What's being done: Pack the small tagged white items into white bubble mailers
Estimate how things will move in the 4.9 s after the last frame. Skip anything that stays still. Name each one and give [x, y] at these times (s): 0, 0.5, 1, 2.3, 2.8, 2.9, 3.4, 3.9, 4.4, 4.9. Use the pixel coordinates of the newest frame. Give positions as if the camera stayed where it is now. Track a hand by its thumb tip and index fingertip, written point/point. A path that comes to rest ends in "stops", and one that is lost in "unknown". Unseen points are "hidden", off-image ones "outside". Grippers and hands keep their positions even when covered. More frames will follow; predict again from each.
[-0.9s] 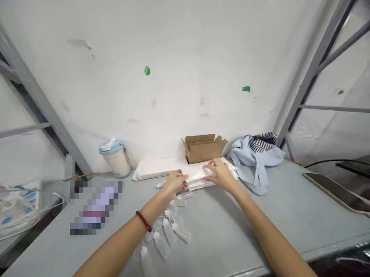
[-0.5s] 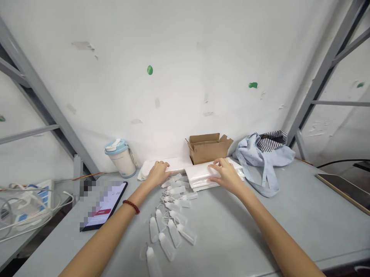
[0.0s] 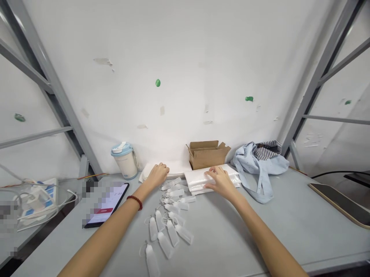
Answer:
white bubble mailer: [171, 167] [173, 157] [169, 180] [184, 187] [195, 186] [195, 187] [190, 188] [193, 194] [198, 186] [199, 186]
small translucent dropper bottle: [184, 235] [184, 235] [184, 235] [184, 235] [185, 232] [186, 222] [177, 189] [186, 194] hidden hidden
left hand: [167, 173]/[167, 175] [164, 164]/[164, 165] [178, 202]/[185, 202] [174, 189]/[171, 198] [187, 237]/[196, 236] [187, 227]/[193, 220] [170, 186]/[165, 184] [174, 191]/[181, 197] [189, 211]/[194, 204] [186, 212]/[188, 205]
right hand: [205, 185]/[205, 175] [202, 182]/[205, 169] [189, 192]/[181, 178] [189, 201]/[185, 184] [201, 196]/[195, 182] [200, 199]/[193, 184] [196, 204]/[190, 175] [197, 203]/[189, 177] [202, 186]/[200, 166] [202, 189]/[198, 169]

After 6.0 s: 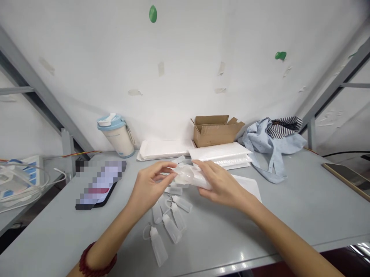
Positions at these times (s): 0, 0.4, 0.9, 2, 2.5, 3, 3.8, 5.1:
white bubble mailer: [219, 182] [223, 191] [223, 177] [224, 181] [224, 187] [222, 185] [215, 193] [227, 199]
small translucent dropper bottle: [183, 204] [183, 204] [183, 205] [183, 172] [186, 175] hidden hidden hidden
left hand: [177, 173]/[178, 168] [185, 184]/[189, 184] [186, 208]/[190, 203] [178, 169]/[175, 168] [184, 176]/[191, 181] [183, 174]/[185, 175] [175, 164]/[184, 183] [201, 198]/[192, 213]
right hand: [203, 187]/[191, 163] [200, 194]/[185, 171] [206, 178]/[198, 158] [206, 181]/[195, 162] [202, 186]/[190, 168] [202, 188]/[189, 169] [194, 176]/[196, 171] [192, 181]/[204, 183]

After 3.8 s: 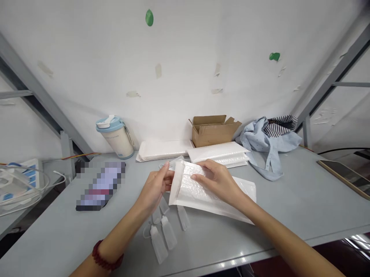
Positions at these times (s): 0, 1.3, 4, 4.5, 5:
white bubble mailer: [213, 191] [223, 193] [239, 183] [241, 183] [246, 183]
left hand: [174, 163]/[182, 182] [199, 196]/[191, 211] unknown
right hand: [192, 175]/[195, 170] [191, 180]/[202, 182] [213, 192]/[211, 199] [209, 192]/[210, 199] [205, 185]/[207, 191]

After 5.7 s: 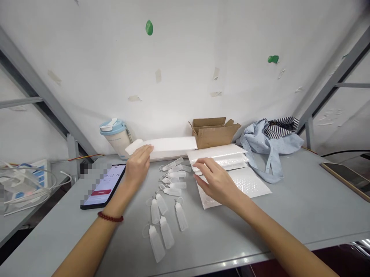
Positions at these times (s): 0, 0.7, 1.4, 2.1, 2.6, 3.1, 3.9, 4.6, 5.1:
white bubble mailer: [163, 146] [211, 184] [200, 182] [197, 182] [216, 161] [209, 168] [203, 177] [202, 170] [202, 166]
small translucent dropper bottle: [181, 216] [181, 216] [181, 216] [181, 216] [184, 216] [168, 164] hidden hidden hidden
small translucent dropper bottle: [166, 233] [166, 233] [166, 233] [166, 233] [166, 233] [166, 233] [166, 233] [175, 218] [168, 167]
left hand: [147, 154]/[155, 146] [183, 181]/[188, 172] [174, 182]/[175, 181] [173, 171]/[164, 182] [171, 209]/[184, 208] [166, 170]/[168, 167] [172, 177]/[178, 180] [170, 222]/[182, 219] [162, 163]/[165, 163]
right hand: [199, 174]/[193, 169] [197, 189]/[194, 160] [195, 196]/[180, 176] [199, 188]/[185, 178] [212, 165]/[206, 153] [208, 174]/[198, 163] [199, 183]/[189, 172] [203, 177]/[194, 165] [202, 175]/[195, 162]

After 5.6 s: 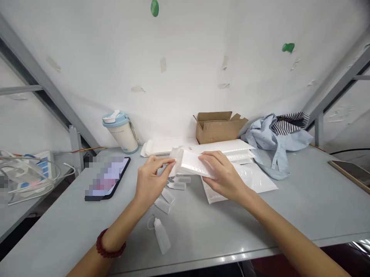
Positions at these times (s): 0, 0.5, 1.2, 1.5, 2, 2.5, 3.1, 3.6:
white bubble mailer: [208, 166] [210, 159] [212, 160] [209, 169] [209, 173] [210, 174] [217, 175] [219, 173]
small translucent dropper bottle: [161, 236] [161, 236] [176, 165] [180, 163] hidden hidden hidden hidden
left hand: [173, 163]/[175, 161] [176, 200]/[176, 197] [165, 172]/[163, 165] [173, 162]/[171, 162] [177, 167]/[180, 174] unknown
right hand: [206, 173]/[198, 160] [210, 167]/[203, 154] [208, 168]/[201, 154] [205, 175]/[197, 162] [204, 179]/[194, 167] [198, 177]/[188, 165] [203, 174]/[189, 166] [206, 174]/[196, 171]

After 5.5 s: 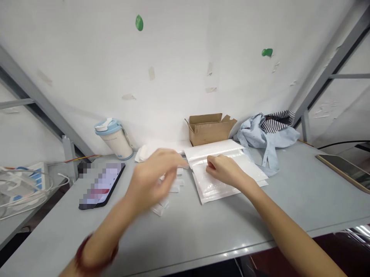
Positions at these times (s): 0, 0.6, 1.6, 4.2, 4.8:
white bubble mailer: [162, 148] [162, 148] [167, 148] [198, 171] [189, 176]
left hand: [170, 156]/[175, 153] [158, 156]/[158, 155] [164, 154]/[162, 155] unknown
right hand: [214, 167]/[215, 171] [206, 167]/[207, 171] [203, 167]/[205, 172] [197, 184]/[193, 156] [191, 193]/[180, 166]

